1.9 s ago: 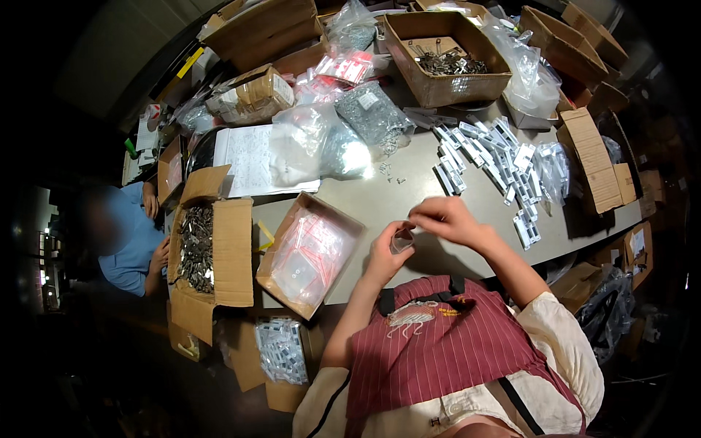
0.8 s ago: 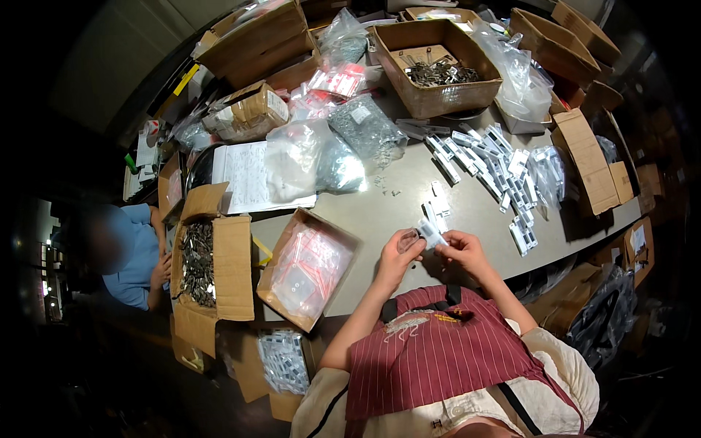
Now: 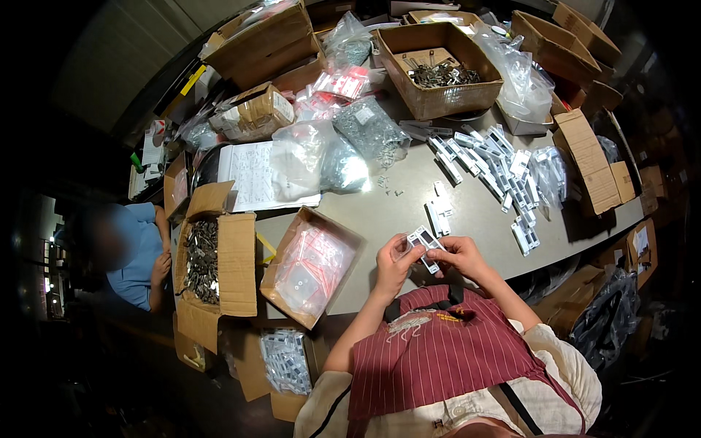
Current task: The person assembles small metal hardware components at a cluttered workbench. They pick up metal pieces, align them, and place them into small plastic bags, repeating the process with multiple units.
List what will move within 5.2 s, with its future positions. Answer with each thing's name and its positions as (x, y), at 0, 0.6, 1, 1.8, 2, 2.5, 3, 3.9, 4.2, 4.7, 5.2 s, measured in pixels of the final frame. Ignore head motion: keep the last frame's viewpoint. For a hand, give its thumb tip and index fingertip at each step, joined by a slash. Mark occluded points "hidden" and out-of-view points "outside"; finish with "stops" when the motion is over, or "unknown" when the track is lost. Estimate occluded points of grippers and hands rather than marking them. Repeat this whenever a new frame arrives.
small clear plastic bag: (402, 251) (398, 250) (399, 273) (413, 268) (413, 267) (417, 272) (413, 271) (415, 242) (414, 240) (413, 247) (404, 255)
pair of silver metal latch pieces: (427, 247) (436, 233) (423, 251) (412, 247) (412, 247) (420, 254) (416, 273) (419, 245) (418, 244) (406, 261) (356, 295)
left hand: (419, 248)/(417, 239) (405, 245)/(418, 236) (421, 264)/(428, 254) (425, 257)/(435, 257) (422, 256)/(434, 255) (429, 261)/(443, 259) (427, 256)/(435, 241) (417, 247)/(418, 234) (405, 241)/(409, 231) (402, 240)/(400, 236) (391, 258)/(389, 257)
right hand: (430, 253)/(428, 257) (438, 237)/(438, 242) (443, 250)/(446, 244) (424, 232)/(415, 220) (423, 229)/(414, 222) (420, 232)/(417, 228) (422, 246)/(418, 241) (433, 242)/(429, 230) (433, 241)/(434, 232) (423, 244)/(428, 236) (410, 255)/(408, 252)

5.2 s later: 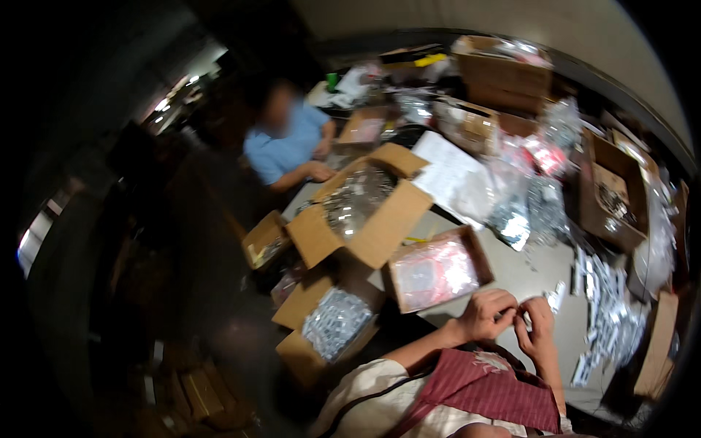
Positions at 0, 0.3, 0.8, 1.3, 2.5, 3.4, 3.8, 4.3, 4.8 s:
small clear plastic bag: (518, 313) (469, 303) (331, 313) hidden hidden hidden hidden hidden hidden
pair of silver metal latch pieces: (491, 308) (470, 304) hidden hidden hidden hidden hidden hidden hidden
small clear plastic bag: hidden hidden hidden (457, 275) (483, 316) (493, 310) (494, 308) (500, 316) (502, 313)
left hand: (510, 308)/(510, 306) (453, 293)/(451, 292) (341, 308)/(339, 308) (444, 280)/(446, 276) (474, 290)/(473, 294) (498, 316)/(496, 303) (496, 312)/(497, 302) (503, 319)/(505, 311) (503, 319)/(506, 308)
right hand: (519, 317)/(522, 313) (487, 310)/(491, 307) (458, 272)/(460, 252) (474, 278)/(468, 271) (502, 316)/(502, 312) (510, 332)/(502, 311) (521, 304)/(516, 289) (534, 277)/(532, 271) (539, 261)/(537, 255)

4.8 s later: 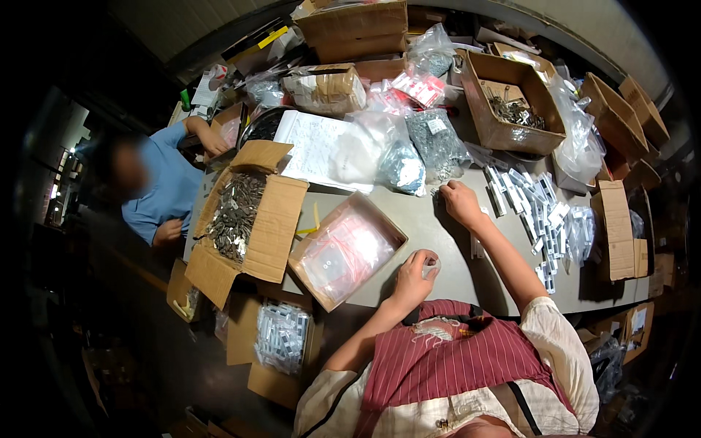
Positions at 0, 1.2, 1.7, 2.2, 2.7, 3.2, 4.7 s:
small clear plastic bag: (430, 266) (440, 259) (431, 276) (422, 268) (432, 265) (438, 257) (458, 254)
silver metal latch piece: (472, 241) (472, 241) (472, 241) (472, 241) (455, 256) (447, 269) (476, 262)
silver metal latch piece: (480, 239) (480, 239) (480, 239) (480, 239) (461, 255) (451, 269) (474, 263)
silver metal latch piece: (484, 215) (484, 215) (484, 215) (484, 225) (470, 237) (484, 236) (495, 239)
left hand: (434, 271)/(432, 259) (440, 265)/(439, 259) (444, 277)/(440, 264) (433, 270)/(432, 258) (441, 270)/(434, 259) (445, 261)/(437, 254) (459, 251)/(457, 245)
right hand: (449, 196)/(444, 190) (457, 233)/(461, 228) (441, 270)/(438, 267) (487, 224)/(488, 210) (460, 256)/(473, 233) (476, 250)/(469, 234) (476, 251)/(460, 256)

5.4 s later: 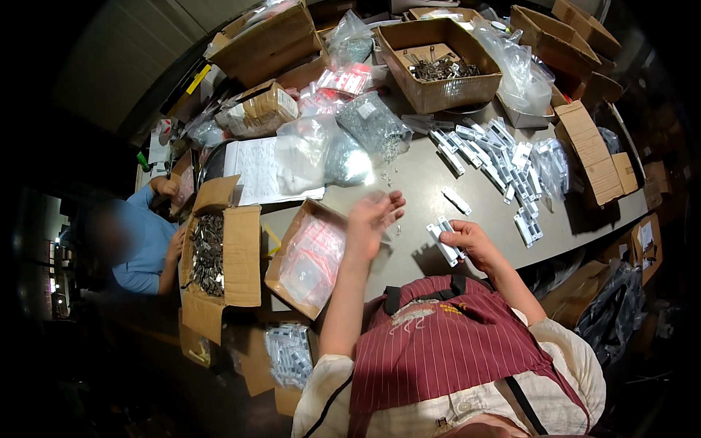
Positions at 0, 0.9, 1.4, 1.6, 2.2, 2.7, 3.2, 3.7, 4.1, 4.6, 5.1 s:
small clear plastic bag: (384, 214) (405, 249) (401, 250) (398, 247) (401, 253) (400, 256) (419, 256) (429, 266) (372, 265) (397, 253) (405, 254)
silver metal latch piece: (441, 245) (439, 261) (436, 256) (432, 257) (428, 265) (425, 263) (436, 246) (443, 263) (384, 249) (406, 238) (423, 249)
silver metal latch piece: (451, 239) (444, 247) (453, 236) (447, 236) (434, 255) (428, 249) (448, 256) (451, 270) (484, 255) (431, 238) (431, 251)
left hand: (386, 199)/(389, 194) (425, 241)/(413, 244) (421, 240)/(413, 244) (417, 239)/(409, 243) (415, 242)/(406, 243) (414, 243)/(407, 243) (437, 257)/(433, 248) (440, 271)/(437, 264) (390, 252)/(387, 248) (409, 241)/(406, 237) (423, 253)/(418, 247)
right hand: (441, 235)/(439, 238) (436, 243)/(434, 246) (443, 231)/(440, 237) (440, 237)/(437, 238) (450, 265)/(429, 257) (447, 269)/(429, 258) (443, 249)/(443, 245) (450, 269)/(438, 253) (485, 248)/(477, 245) (428, 247)/(422, 237) (428, 259)/(428, 242)

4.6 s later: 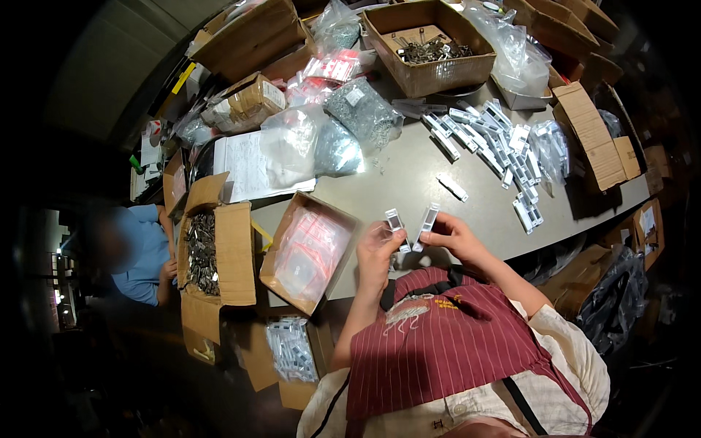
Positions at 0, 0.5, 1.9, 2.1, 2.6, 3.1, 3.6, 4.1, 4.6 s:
small clear plastic bag: (391, 244) (400, 244) (413, 254) (414, 257) (418, 259) (412, 267) (397, 227) (401, 238) (381, 264)
silver metal latch piece: (398, 230) (416, 240) (394, 201) (392, 201) (397, 215) (408, 274) (393, 227) (399, 240) hidden
silver metal latch piece: (426, 227) (427, 240) (407, 202) (405, 201) (410, 215) (421, 271) (401, 225) (406, 238) hidden
left hand: (402, 232)/(399, 227) (418, 242)/(413, 236) (403, 231)/(427, 223) (398, 231)/(425, 223) (404, 233)/(425, 226) (414, 253)/(430, 230) (402, 237)/(407, 221) (386, 230)/(385, 230) (366, 261)/(364, 260)
right hand: (423, 236)/(416, 226) (424, 249)/(423, 231) (397, 190)/(395, 192) (396, 191)/(393, 193) (398, 203)/(401, 207) (426, 256)/(413, 244) (418, 224)/(409, 217) (411, 226)/(411, 219) (386, 259)/(380, 254)

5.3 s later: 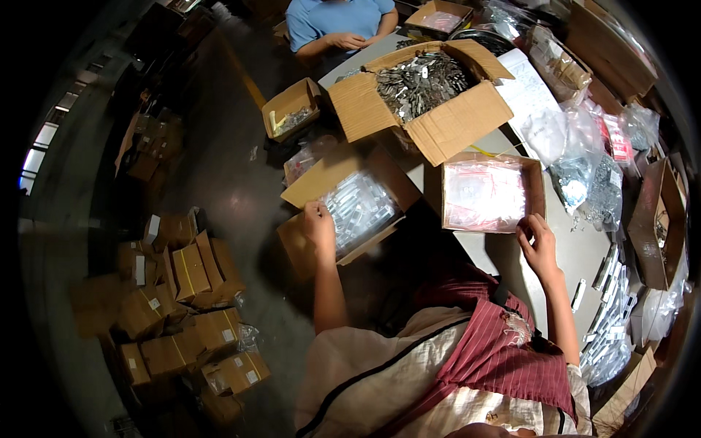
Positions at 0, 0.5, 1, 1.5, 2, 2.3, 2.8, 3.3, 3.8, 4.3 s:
small clear plastic bag: (324, 209) (338, 194) (330, 196) (332, 202) hidden hidden hidden hidden hidden hidden
small clear plastic bag: hidden hidden hidden hidden (506, 204) (518, 207) (544, 287) (550, 300) (536, 300) (545, 293)
left hand: (322, 204)/(321, 205) (353, 195)/(346, 189) (341, 195)/(345, 191) (329, 208)/(333, 202) (367, 202)/(371, 196) (485, 206)/(486, 177) (534, 291)/(555, 248) (549, 293)/(551, 291) (554, 290)/(549, 289) (542, 295)/(554, 285)
right hand: (520, 230)/(523, 228) (523, 231)/(524, 229) (524, 233)/(524, 231) (520, 214)/(523, 213) (505, 202)/(507, 201) (521, 214)/(523, 202) (553, 288)/(568, 269) (550, 312)/(577, 280) (537, 316)/(545, 297) (545, 321)/(552, 298)

